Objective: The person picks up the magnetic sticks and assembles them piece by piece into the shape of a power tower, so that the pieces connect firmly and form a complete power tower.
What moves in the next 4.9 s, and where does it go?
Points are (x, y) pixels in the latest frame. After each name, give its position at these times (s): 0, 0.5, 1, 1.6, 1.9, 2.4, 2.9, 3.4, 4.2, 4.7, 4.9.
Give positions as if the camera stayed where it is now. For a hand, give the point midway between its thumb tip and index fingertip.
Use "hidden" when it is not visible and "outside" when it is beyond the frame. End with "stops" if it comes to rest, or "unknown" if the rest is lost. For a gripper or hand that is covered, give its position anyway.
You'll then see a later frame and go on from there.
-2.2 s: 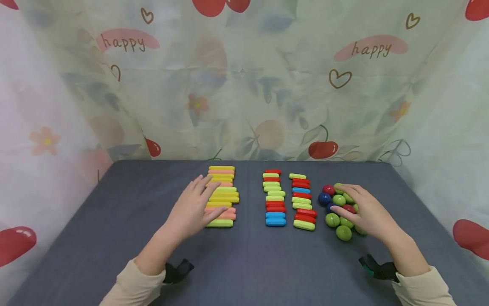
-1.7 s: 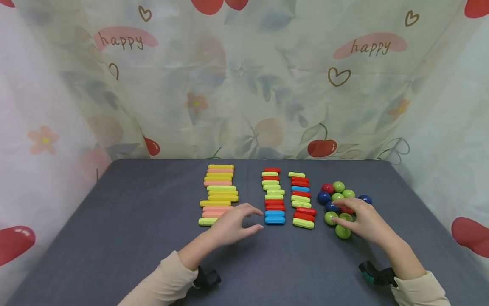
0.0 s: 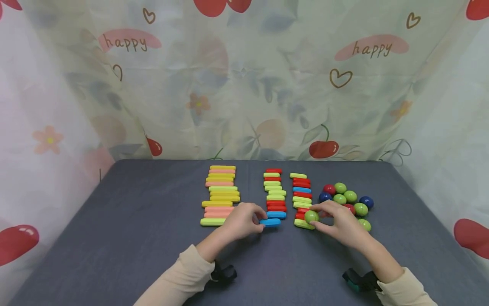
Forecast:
short blue magnetic stick: (270, 223) (262, 227) (252, 251) (245, 249) (244, 248) (247, 247) (249, 244) (252, 243) (254, 246) (248, 247) (248, 246)
green magnetic ball: (312, 218) (280, 224) (267, 232) (257, 229) (254, 227) (255, 226) (256, 223) (252, 220) (246, 226) (240, 227) (240, 227)
short lime magnetic stick: (304, 224) (304, 224) (304, 224) (303, 224) (305, 225) (295, 230) (279, 225) (269, 218) (261, 216) (255, 216) (255, 216)
left hand: (265, 221) (256, 228) (265, 230) (255, 226) (252, 223) (254, 223) (258, 219) (255, 217) (260, 219) (254, 219) (254, 219)
right hand: (307, 215) (278, 221) (269, 227) (303, 221) (303, 225) (292, 231) (278, 223) (269, 215) (284, 209) (335, 227) (335, 230)

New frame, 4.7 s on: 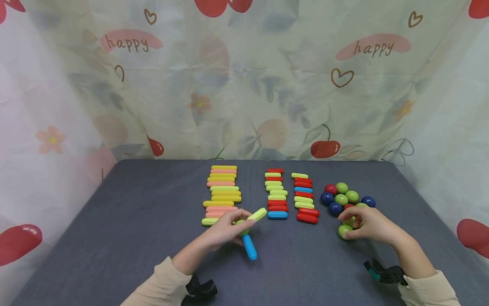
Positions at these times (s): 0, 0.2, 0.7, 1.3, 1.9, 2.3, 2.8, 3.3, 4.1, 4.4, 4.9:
green magnetic ball: (345, 231) (345, 232) (314, 219) (277, 211) (272, 215) (271, 213) (269, 210) (269, 207) (267, 209) (265, 206) (271, 210)
short red magnetic stick: (307, 218) (307, 218) (307, 218) hidden hidden (307, 219) (300, 222) (279, 220) (280, 223) (272, 216) (279, 221)
right hand: (336, 227) (337, 230) (310, 216) (277, 206) (288, 210) (302, 219) (298, 223) (280, 222) (284, 217) (320, 203) (331, 207)

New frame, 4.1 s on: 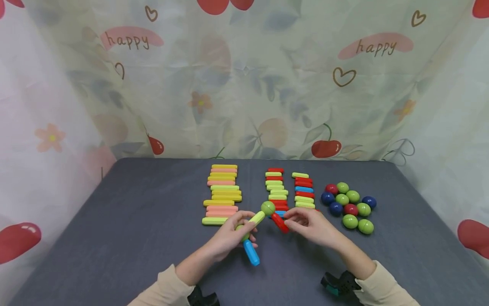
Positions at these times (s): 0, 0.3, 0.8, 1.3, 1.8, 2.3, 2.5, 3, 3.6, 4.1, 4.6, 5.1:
short blue magnetic stick: (251, 252) (249, 250) (248, 255) (248, 251) (250, 243) (256, 240) (256, 240) (258, 233) (263, 231) (258, 221) (262, 229) (267, 240)
green magnetic ball: (242, 231) (240, 230) (242, 233) (241, 230) (239, 224) (242, 223) (241, 224) (240, 225) (243, 227) (239, 225) (243, 236) (254, 256)
short lime magnetic stick: (257, 219) (255, 217) (258, 221) (258, 216) (251, 209) (250, 208) (249, 207) (247, 207) (249, 206) (248, 205) (247, 215) (248, 238)
green magnetic ball: (268, 208) (266, 206) (272, 210) (272, 206) (262, 195) (259, 193) (257, 192) (254, 191) (252, 191) (253, 191) (251, 198) (241, 216)
short red magnetic stick: (280, 223) (273, 216) (280, 221) (282, 216) (275, 210) (265, 210) (263, 209) (264, 205) (264, 204) (264, 204) (265, 211) (261, 220)
dark blue magnetic ball: (335, 208) (336, 208) (336, 208) (301, 221) (286, 224) (269, 229) (269, 228) (276, 221) (277, 217) (276, 218) (279, 224) (279, 224)
left hand: (256, 217) (254, 215) (259, 219) (258, 215) (253, 208) (252, 204) (250, 204) (248, 204) (260, 225) (255, 219) (250, 212) (253, 217)
right hand: (285, 217) (321, 203) (332, 207) (301, 218) (284, 218) (270, 222) (269, 220) (274, 213) (276, 210) (275, 211) (276, 218) (275, 216)

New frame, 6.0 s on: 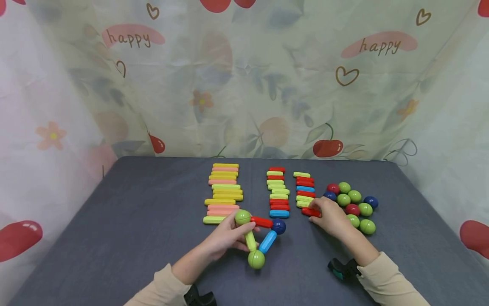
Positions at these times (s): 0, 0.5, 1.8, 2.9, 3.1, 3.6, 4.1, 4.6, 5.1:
short blue magnetic stick: (267, 242) (268, 240) (279, 252) (277, 252) (277, 251) (276, 240) stops
green magnetic ball: (256, 259) (258, 258) (273, 273) (270, 271) (269, 268) (270, 258) stops
short lime magnetic stick: (251, 240) (251, 239) (261, 255) (259, 252) (259, 251) (258, 242) stops
green magnetic ball: (243, 218) (242, 218) (248, 238) (249, 235) (249, 234) (247, 227) stops
short red magnetic stick: (262, 223) (262, 220) (267, 237) (266, 236) (267, 235) (264, 226) stops
dark blue magnetic ball: (279, 226) (280, 224) (284, 235) (285, 237) (285, 235) (281, 226) stops
short red magnetic stick: (311, 212) (300, 204) (287, 225) (288, 227) (288, 225) (284, 215) stops
dark blue magnetic ball: (330, 196) (330, 196) (330, 196) (330, 197) (330, 198) (318, 194) (286, 207) stops
left hand: (255, 220) (255, 218) (257, 235) (253, 232) (253, 231) (251, 224) (250, 224) (230, 219) (222, 221)
right hand: (307, 213) (297, 206) (284, 225) (324, 195) (325, 196) (314, 191) (288, 203) stops

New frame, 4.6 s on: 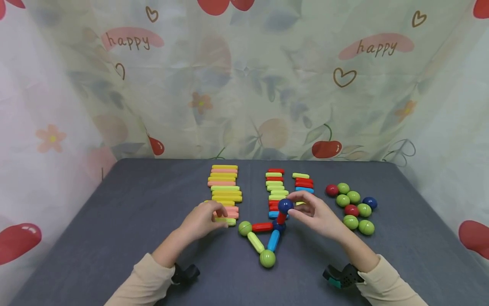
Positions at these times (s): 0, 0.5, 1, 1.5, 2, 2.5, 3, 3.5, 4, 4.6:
green magnetic ball: (245, 229) (245, 229) (245, 229) (245, 229) (245, 229) (245, 232) (244, 236) (242, 239) stops
dark blue magnetic ball: (279, 226) (279, 226) (279, 226) (279, 226) (279, 226) (279, 226) (276, 225) (273, 223) (270, 221) (268, 219)
short red magnetic stick: (282, 218) (282, 218) (282, 218) (282, 218) (282, 218) (280, 217) (278, 218) (273, 217) (270, 215) (268, 212)
dark blue magnetic ball: (286, 206) (285, 206) (285, 206) (285, 206) (284, 206) (281, 204) (279, 205) (274, 204) (271, 202) (269, 198)
long lime magnetic stick: (221, 222) (221, 222) (241, 207) (257, 213) (261, 214) (263, 218) (261, 221) (258, 221) (256, 220) (254, 217)
short blue magnetic stick: (274, 215) (274, 215) (274, 215) (274, 215) (274, 215) (274, 215) (274, 215) (281, 215) (284, 218) (284, 232)
left hand: (229, 220) (221, 222) (238, 207) (257, 211) (261, 214) (263, 217) (254, 230) (252, 231) stops
right hand: (287, 204) (287, 204) (286, 204) (287, 204) (285, 204) (283, 202) (288, 199) (283, 213) (287, 216) (282, 232)

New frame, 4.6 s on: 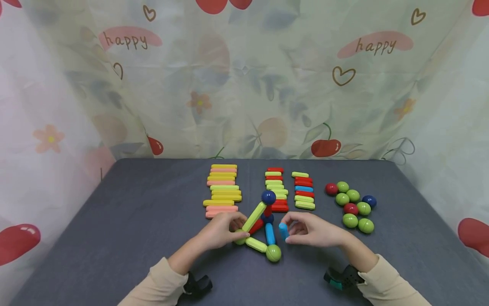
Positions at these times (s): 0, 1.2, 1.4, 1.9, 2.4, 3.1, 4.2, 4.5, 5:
short blue magnetic stick: (283, 231) (275, 244) stops
green magnetic ball: (350, 220) (350, 220) (350, 220) (350, 221) (329, 211) (279, 233) stops
long pink magnetic stick: (215, 214) (215, 214) (215, 214) (215, 214) (215, 214) (215, 214) (224, 216) (223, 213) (240, 205)
left hand: (249, 228) (248, 228) (247, 228) (248, 228) (248, 228) (248, 227) (224, 217) (224, 215) (244, 209)
right hand: (282, 231) (291, 221) (309, 206) (341, 216) (324, 209) (279, 226) stops

